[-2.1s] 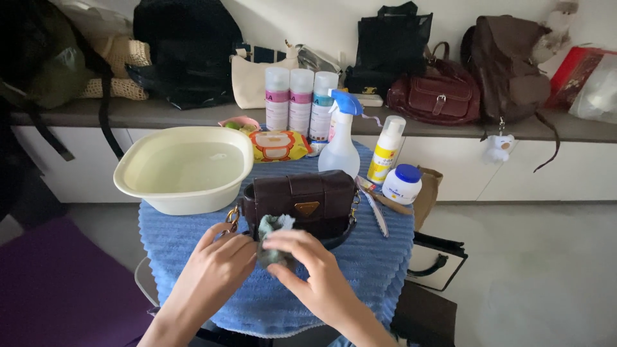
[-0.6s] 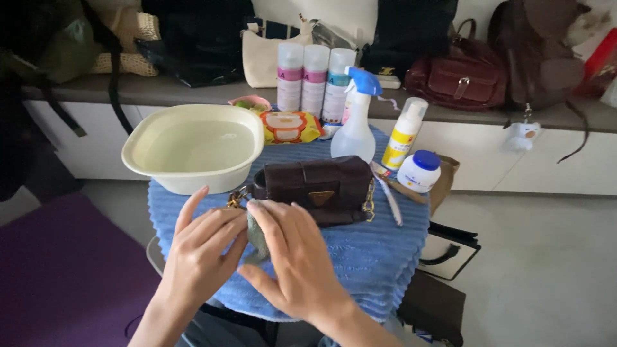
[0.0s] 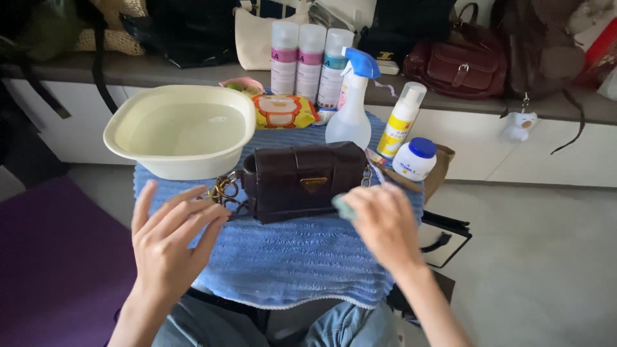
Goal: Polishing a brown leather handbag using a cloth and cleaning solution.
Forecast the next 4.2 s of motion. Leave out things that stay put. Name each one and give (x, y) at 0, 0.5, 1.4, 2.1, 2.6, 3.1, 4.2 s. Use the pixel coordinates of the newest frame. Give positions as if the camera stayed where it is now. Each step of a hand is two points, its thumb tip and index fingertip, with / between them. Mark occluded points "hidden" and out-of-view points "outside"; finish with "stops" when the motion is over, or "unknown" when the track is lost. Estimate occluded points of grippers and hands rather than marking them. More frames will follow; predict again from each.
brown leather handbag: (305, 181) (287, 179) (297, 174) (300, 175) (304, 206) (300, 210) (300, 210)
gray-green cloth: (343, 206) (290, 163) (387, 150) (371, 157) (358, 164) stops
white cream jar: (414, 163) (414, 163) (414, 163) (414, 163) (414, 163) (414, 163) (348, 280)
blue jar lid: (422, 147) (422, 147) (422, 147) (422, 147) (422, 147) (422, 147) (381, 268)
left hand: (222, 209)/(222, 215) (235, 246)/(236, 244) (238, 244)/(241, 238) (259, 204)/(238, 168) (252, 199)/(243, 192) (255, 218)/(230, 190) (347, 288)/(335, 246)
right hand: (349, 214)/(345, 194) (301, 175)/(291, 143) (391, 147)/(401, 140) (348, 174)/(355, 147) (353, 194)/(363, 183) (416, 143)/(437, 126) (350, 300)/(367, 240)

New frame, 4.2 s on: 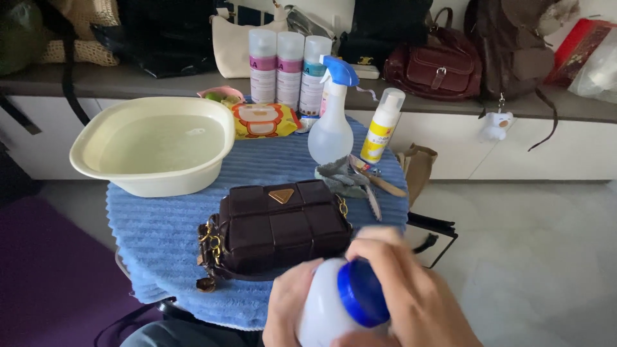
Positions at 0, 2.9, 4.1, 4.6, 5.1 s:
white cream jar: (328, 308) (283, 320) (299, 316) (302, 320) (302, 312)
blue jar lid: (362, 292) hidden (357, 217) stops
left hand: (328, 315)/(315, 268) outside/(286, 283) outside/(295, 280) outside/(304, 281) (322, 344)/(298, 277)
right hand: (332, 329)/(350, 259) (320, 240)/(292, 225) (362, 241)/(330, 218) (351, 333)/(326, 313) (381, 183)/(323, 198)

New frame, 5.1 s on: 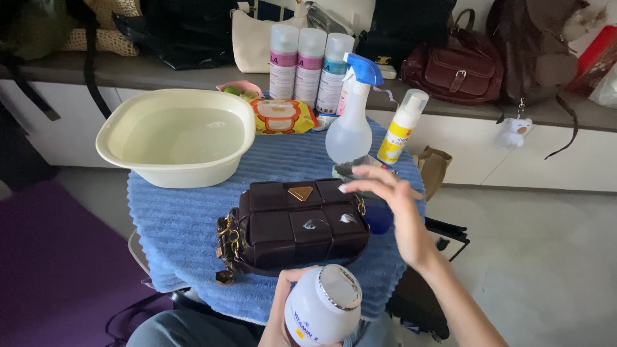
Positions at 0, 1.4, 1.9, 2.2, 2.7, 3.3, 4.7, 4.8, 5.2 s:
white cream jar: (323, 307) (280, 311) (279, 314) (309, 314) (334, 310) (357, 324) (390, 322) (391, 318) (422, 244)
blue jar lid: (378, 217) (378, 217) (378, 217) (378, 217) (382, 216) (392, 307) (431, 313) (437, 304) (444, 214)
left hand: (341, 340)/(315, 272) (305, 341)/(286, 277) outside/(281, 277) (327, 342)/(303, 274) (357, 344)/(326, 273) outside/(353, 278) unknown
right hand: (407, 184)/(344, 196) (335, 218)/(274, 227) (345, 205)/(338, 192) (371, 233)/(374, 199) (377, 230)/(386, 192) (386, 316)/(340, 282) (417, 328)/(403, 278) (428, 312)/(416, 283) (451, 224)/(453, 202)

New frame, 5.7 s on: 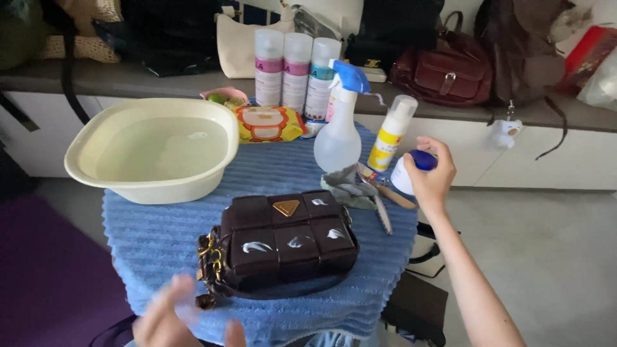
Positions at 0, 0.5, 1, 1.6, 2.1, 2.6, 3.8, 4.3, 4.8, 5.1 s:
brown leather handbag: (287, 239) (287, 239) (278, 240) (277, 243) (283, 240) (281, 241) (273, 232) (275, 244) (271, 249) (273, 249)
left hand: (206, 276)/(179, 241) (251, 278)/(208, 212) (260, 284)/(213, 218) (259, 283)/(212, 220) (248, 285)/(215, 222) (259, 284)/(213, 221) (230, 254)/(195, 223) (238, 279)/(205, 214) (242, 287)/(204, 226) (242, 286)/(207, 227)
right hand: (411, 156)/(423, 140) (383, 211)/(382, 175) (329, 279)/(313, 241) (337, 281)/(307, 257) (186, 328)/(209, 255) (247, 306)/(246, 252) (331, 246)/(331, 181) (352, 229)/(332, 187) (265, 274)/(251, 218) (281, 252)/(288, 191)

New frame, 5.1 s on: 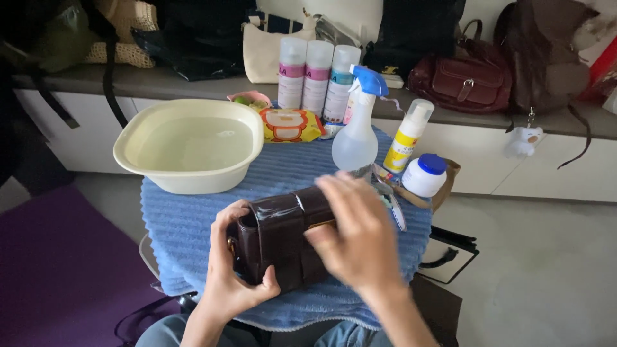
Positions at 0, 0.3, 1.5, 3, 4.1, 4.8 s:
left hand: (276, 266)/(246, 212) (270, 266)/(242, 210) (258, 251)/(238, 197) (258, 265)/(243, 214) stops
right hand: (317, 231)/(319, 182) (269, 305)/(242, 241) (297, 264)/(288, 202) (284, 228)/(285, 196) (332, 211)/(335, 185) (331, 215)/(332, 203)

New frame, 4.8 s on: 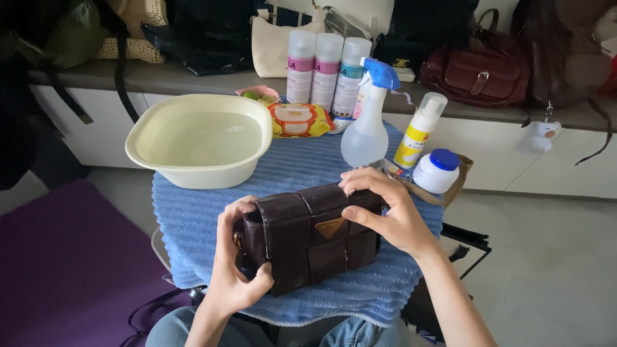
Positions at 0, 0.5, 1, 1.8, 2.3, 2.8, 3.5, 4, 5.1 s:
right hand: (343, 210)/(344, 197) (349, 229)/(349, 210) (368, 246)/(380, 203) (349, 265)/(349, 214) (360, 287)/(347, 260) (341, 267)/(343, 237) (355, 277)/(359, 256) (352, 295)/(355, 241) (386, 265)/(364, 254)

